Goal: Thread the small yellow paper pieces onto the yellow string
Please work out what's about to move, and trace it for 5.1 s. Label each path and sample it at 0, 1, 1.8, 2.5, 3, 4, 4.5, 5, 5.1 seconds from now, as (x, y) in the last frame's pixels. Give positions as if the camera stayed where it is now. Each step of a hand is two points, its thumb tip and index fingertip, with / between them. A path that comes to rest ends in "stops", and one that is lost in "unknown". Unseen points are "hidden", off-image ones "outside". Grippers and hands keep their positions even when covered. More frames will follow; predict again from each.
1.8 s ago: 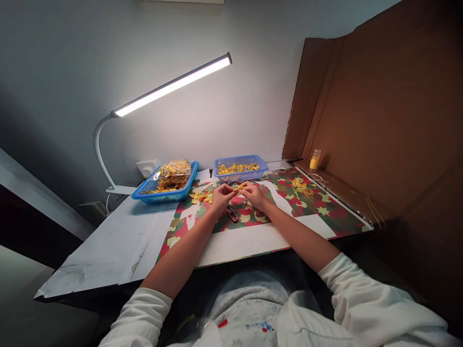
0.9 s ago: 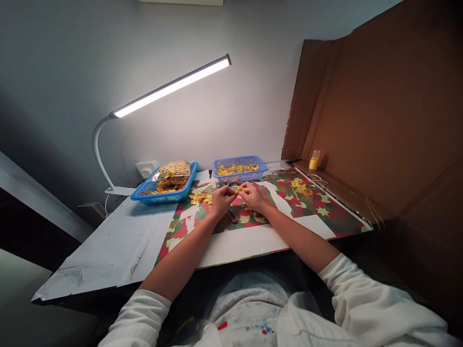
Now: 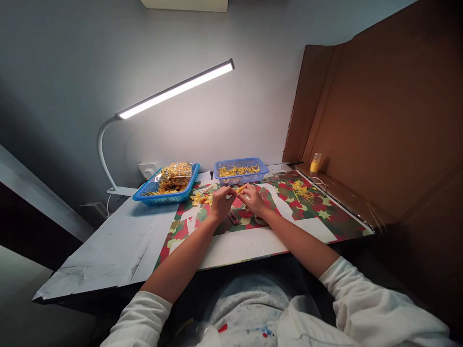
small bunch of yellow paper pieces on string: (238, 191) (239, 193) (241, 191) (242, 191) (238, 192) (233, 199) (238, 197) stops
right hand: (237, 194)/(242, 200) (239, 194)/(240, 194) (243, 187)/(243, 189) (243, 188)/(243, 190) (241, 192)/(241, 193) (304, 158)/(301, 162) unknown

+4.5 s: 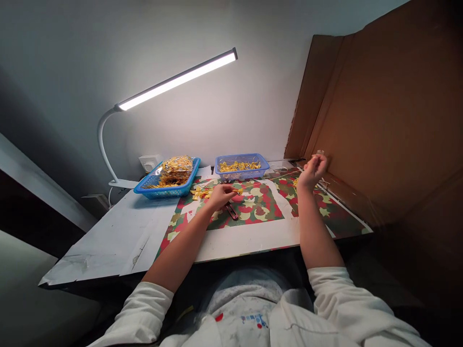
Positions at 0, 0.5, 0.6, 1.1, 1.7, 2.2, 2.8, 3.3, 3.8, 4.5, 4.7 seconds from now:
small bunch of yellow paper pieces on string: (238, 192) (238, 189) (238, 190) (236, 193) (240, 187) (239, 190) (239, 190) (238, 190) (232, 187) (228, 185) (227, 182)
left hand: (237, 192)/(237, 193) (238, 189)/(237, 190) (237, 189)/(237, 190) (239, 189)/(238, 189) (241, 189)/(239, 185) (243, 196)/(240, 188) (243, 193)/(242, 186) (244, 194)/(239, 194) (238, 190)/(235, 188) (234, 191)/(231, 189) (231, 187)/(228, 186)

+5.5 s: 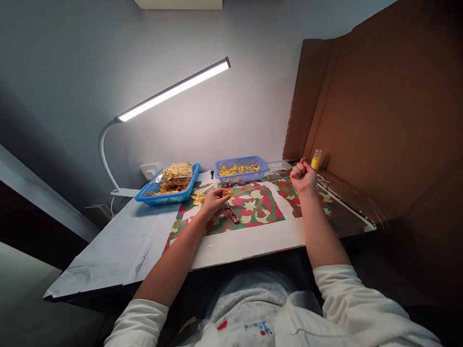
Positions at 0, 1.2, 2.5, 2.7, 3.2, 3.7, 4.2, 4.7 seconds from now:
small bunch of yellow paper pieces on string: (227, 192) (236, 206) (238, 196) (238, 196) (238, 194) (238, 196) (239, 194) (240, 198)
left hand: (232, 196)/(229, 195) (235, 210)/(235, 207) (237, 194)/(236, 193) (239, 196)/(236, 194) (237, 194)/(234, 194) (241, 199)/(239, 197) (242, 201)/(240, 191) (243, 201)/(243, 190)

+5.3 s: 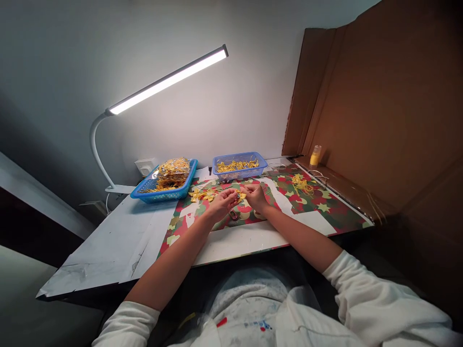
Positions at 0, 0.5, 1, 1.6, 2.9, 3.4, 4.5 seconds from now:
small bunch of yellow paper pieces on string: (241, 196) (237, 191) (235, 193) (234, 192) (234, 188) (234, 187) (238, 195)
left hand: (238, 194)/(238, 193) (237, 191)/(236, 189) (236, 191)/(234, 191) (235, 190)/(233, 191) (233, 189)/(230, 190) (230, 186)/(228, 187) (240, 199)/(239, 202)
right hand: (238, 187)/(253, 194) (247, 180)/(251, 185) (236, 194)/(236, 195) (236, 192)/(237, 193) (231, 191)/(235, 195) (232, 190)/(236, 196) (237, 188)/(239, 194)

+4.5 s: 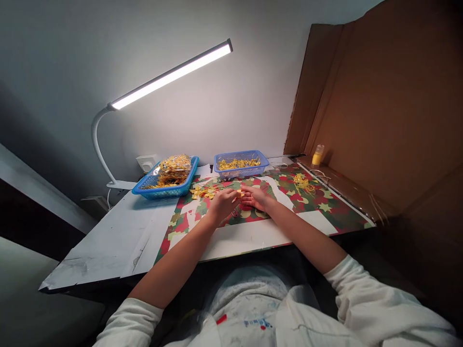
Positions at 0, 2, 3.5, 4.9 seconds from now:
small bunch of yellow paper pieces on string: (239, 193) (244, 206) stops
small thread snips: (234, 212) (234, 212) (216, 228) (271, 178)
left hand: (241, 198)/(240, 200) (243, 201)/(239, 200) (213, 193)/(213, 197) (229, 195)/(229, 197)
right hand: (239, 186)/(240, 192) (257, 177)/(258, 178) (225, 225)/(225, 221) (271, 178)/(270, 178)

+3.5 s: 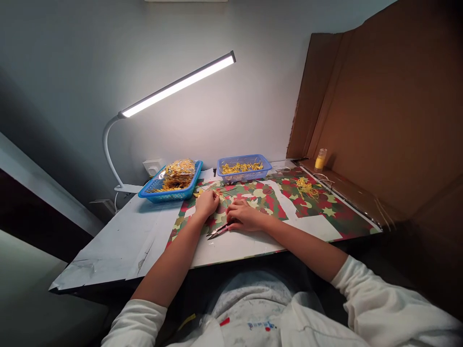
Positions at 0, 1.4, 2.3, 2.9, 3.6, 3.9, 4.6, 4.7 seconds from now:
small thread snips: (219, 231) (274, 181) (274, 186) stops
left hand: (217, 196)/(216, 200) (232, 198)/(233, 200) (235, 194)/(234, 186) (241, 197)/(240, 203) (235, 197)/(233, 202) (234, 196)/(235, 202) (238, 194)/(239, 202) (239, 194)/(239, 201)
right hand: (228, 228)/(228, 225) (274, 182)/(273, 182) (244, 188)/(244, 191) (246, 190)/(245, 191) (250, 189)/(250, 193) (254, 189)/(251, 192) (241, 193)/(244, 193) (240, 193)/(243, 193)

